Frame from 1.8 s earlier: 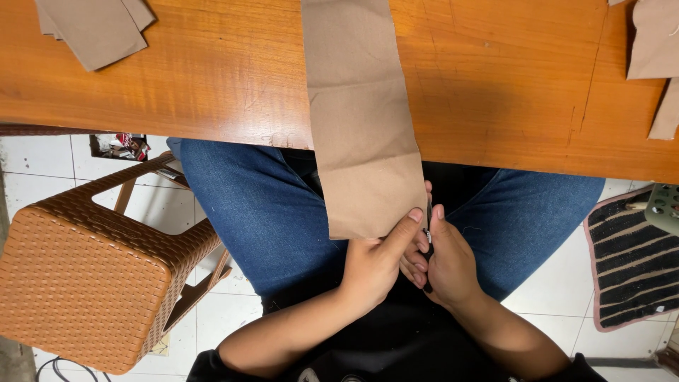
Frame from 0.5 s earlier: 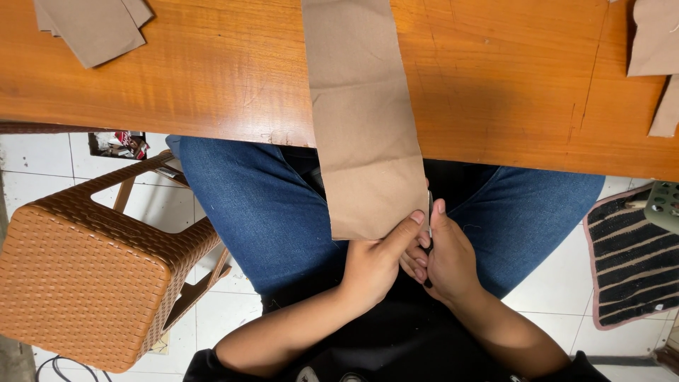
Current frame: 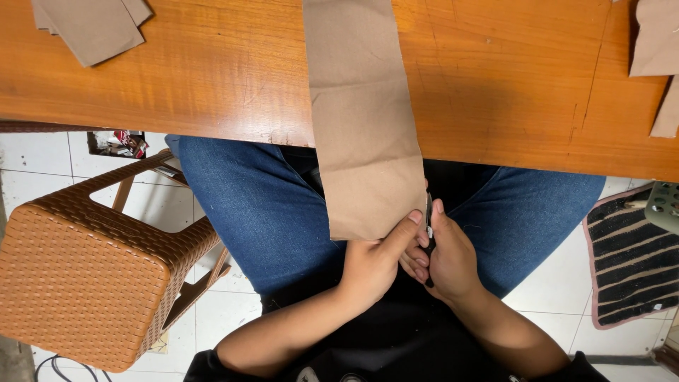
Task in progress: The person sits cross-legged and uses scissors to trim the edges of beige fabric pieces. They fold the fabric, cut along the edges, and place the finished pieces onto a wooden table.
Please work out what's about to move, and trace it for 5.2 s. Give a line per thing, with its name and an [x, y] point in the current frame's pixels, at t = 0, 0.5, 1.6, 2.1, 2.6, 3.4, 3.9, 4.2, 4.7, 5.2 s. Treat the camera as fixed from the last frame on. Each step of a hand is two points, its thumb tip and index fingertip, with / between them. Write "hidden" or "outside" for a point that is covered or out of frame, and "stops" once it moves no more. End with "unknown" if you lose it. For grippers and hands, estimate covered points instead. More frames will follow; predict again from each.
wide tapered beige fabric piece: [365, 111] [365, 113] [365, 114] [365, 114] [364, 114] [349, 69] [368, 117] [375, 179] [373, 146] [395, 151]
black thread snips: [430, 225] [429, 223] [430, 222] [429, 222] [426, 222] [429, 192] [434, 218] [420, 260] [421, 77] [422, 41]
left hand: [425, 206]/[434, 236] [423, 216]/[430, 238] [427, 217]/[434, 233] [425, 219]/[430, 223] [422, 219]/[422, 212] [386, 215]/[383, 183] [358, 214]/[333, 175] [341, 191]/[337, 159] [358, 205]/[357, 161] [381, 179]/[401, 174]
right hand: [439, 203]/[425, 246] [439, 202]/[425, 245] [439, 201]/[426, 245] [440, 199]/[427, 245] [436, 200]/[425, 245] [403, 188]/[402, 184] [410, 211]/[409, 210] [389, 272]/[398, 279] [400, 87]/[414, 80] [398, 53]/[412, 49]

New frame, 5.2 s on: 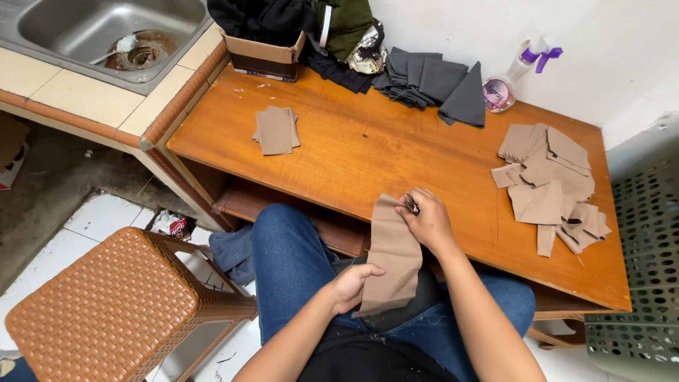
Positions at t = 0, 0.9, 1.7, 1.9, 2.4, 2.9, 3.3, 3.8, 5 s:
wide tapered beige fabric piece: [393, 257] [408, 295] [412, 295] [414, 294] [406, 301] [406, 295] [407, 297] [395, 284] [360, 222]
black thread snips: [411, 205] [460, 261] [466, 263] [466, 258] [437, 290] [453, 278] [447, 265] [441, 293] [443, 265]
left hand: [383, 272]/[394, 275] [403, 304]/[407, 308] [401, 312]/[391, 315] [408, 317]/[414, 305] [407, 299]/[412, 292] [402, 311]/[391, 238] [402, 318]/[405, 301] [395, 291]/[390, 263] [344, 222]/[344, 216]
right hand: [399, 208]/[406, 207] [423, 269]/[455, 273] [435, 264]/[460, 275] [433, 263]/[459, 267] [403, 297]/[440, 300] [408, 287]/[441, 292] [414, 273]/[443, 278] [405, 290]/[442, 305] [410, 263]/[435, 278]

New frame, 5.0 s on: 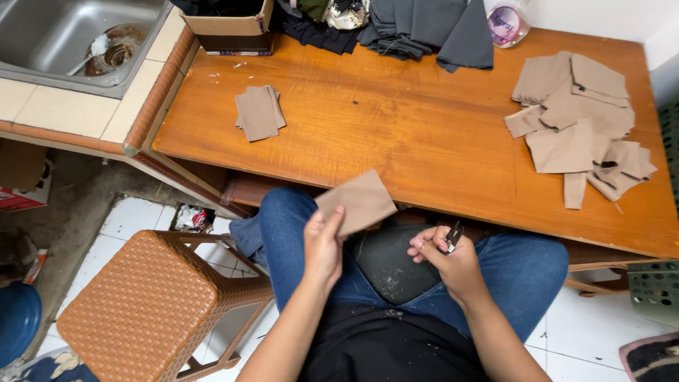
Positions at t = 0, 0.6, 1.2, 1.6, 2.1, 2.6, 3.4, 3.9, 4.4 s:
wide tapered beige fabric piece: [356, 203] [270, 101] [274, 110] [249, 116] [258, 119] [255, 112] stops
black thread snips: [452, 238] [407, 261] [409, 262] [409, 263] [405, 264] [395, 269] [417, 215] [420, 212] [413, 215]
left hand: [340, 205]/[340, 199] [284, 137]/[280, 132] [258, 114]/[256, 125] [249, 124]/[212, 95] [301, 127]/[271, 102] [316, 217]/[305, 213] [348, 242]/[340, 237] [342, 290]/[333, 282] [323, 325]/[314, 317]
right hand: [417, 239]/[444, 252] [387, 263]/[401, 272] [392, 261]/[405, 272] [392, 261]/[403, 273] [390, 262]/[397, 276] [384, 272]/[400, 281] [407, 212]/[406, 216] [408, 210]/[407, 214] [404, 215]/[403, 219]

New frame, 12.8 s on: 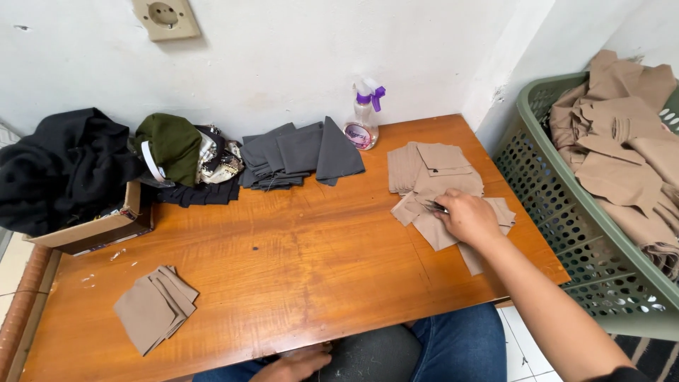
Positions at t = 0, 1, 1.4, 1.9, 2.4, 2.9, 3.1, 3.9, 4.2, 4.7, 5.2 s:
black thread snips: [437, 208] [445, 212] [373, 185] [355, 215] [353, 229] [357, 246] [353, 236] [346, 226] [350, 225] stops
narrow beige fabric strip: [439, 227] [433, 225] [369, 231] [303, 207] [302, 207] [298, 229] [306, 214] [300, 208] [306, 212] [302, 214] [299, 211]
left hand: [331, 379]/[336, 345] [348, 308]/[354, 296] [376, 247]/[379, 234] [260, 187]/[279, 170] [267, 188]/[279, 183] [248, 191]/[255, 198] [246, 205]/[256, 186] [258, 192]/[278, 183] [311, 214]/[314, 202] [267, 186]/[289, 174] [309, 202]/[318, 191]
right hand: [437, 213]/[438, 208] [426, 218]/[429, 220] [345, 195]/[344, 185] [339, 232]/[339, 218] [336, 254]/[342, 246] [348, 269]/[358, 264] [342, 258]/[345, 254] [326, 246]/[323, 238] [331, 236]/[331, 228] [330, 244]/[328, 232] [333, 235]/[333, 223]

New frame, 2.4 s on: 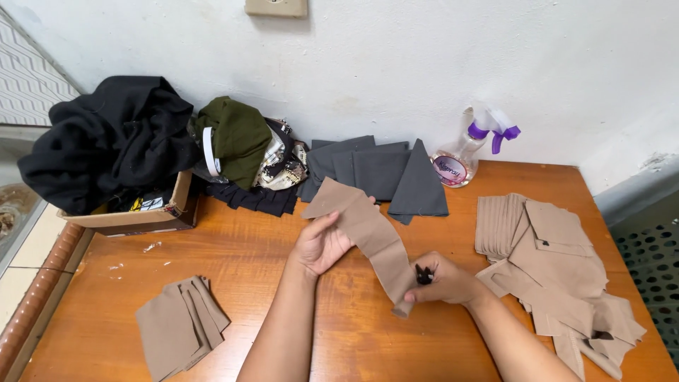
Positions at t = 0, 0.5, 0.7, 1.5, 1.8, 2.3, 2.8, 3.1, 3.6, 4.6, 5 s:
black thread snips: [423, 276] [421, 295] [418, 281] [415, 270] [416, 265] [417, 268] [421, 263] [422, 261] [425, 260] [427, 255] [425, 254]
narrow beige fabric strip: [370, 236] [354, 255] [367, 238] [363, 231] [367, 236] [363, 238] [361, 234] [363, 234] [358, 237] [365, 228] [357, 224]
left hand: [335, 203]/[351, 200] [307, 195]/[311, 203] [301, 211]/[316, 191] [318, 199]/[342, 193] [375, 242]/[378, 226] [332, 196]/[358, 187] [377, 228]/[387, 214] [368, 214]/[393, 215] [348, 219]/[375, 238] [375, 216]/[401, 233] [388, 228]/[393, 201]
right hand: [397, 301]/[405, 293] [405, 322]/[417, 316] [399, 304]/[402, 298] [386, 288]/[384, 275] [391, 272]/[392, 261] [388, 283]/[388, 267] [393, 272]/[396, 257] [397, 269]/[399, 253] [400, 270]/[397, 247] [401, 257]/[402, 241] [401, 250]/[401, 247]

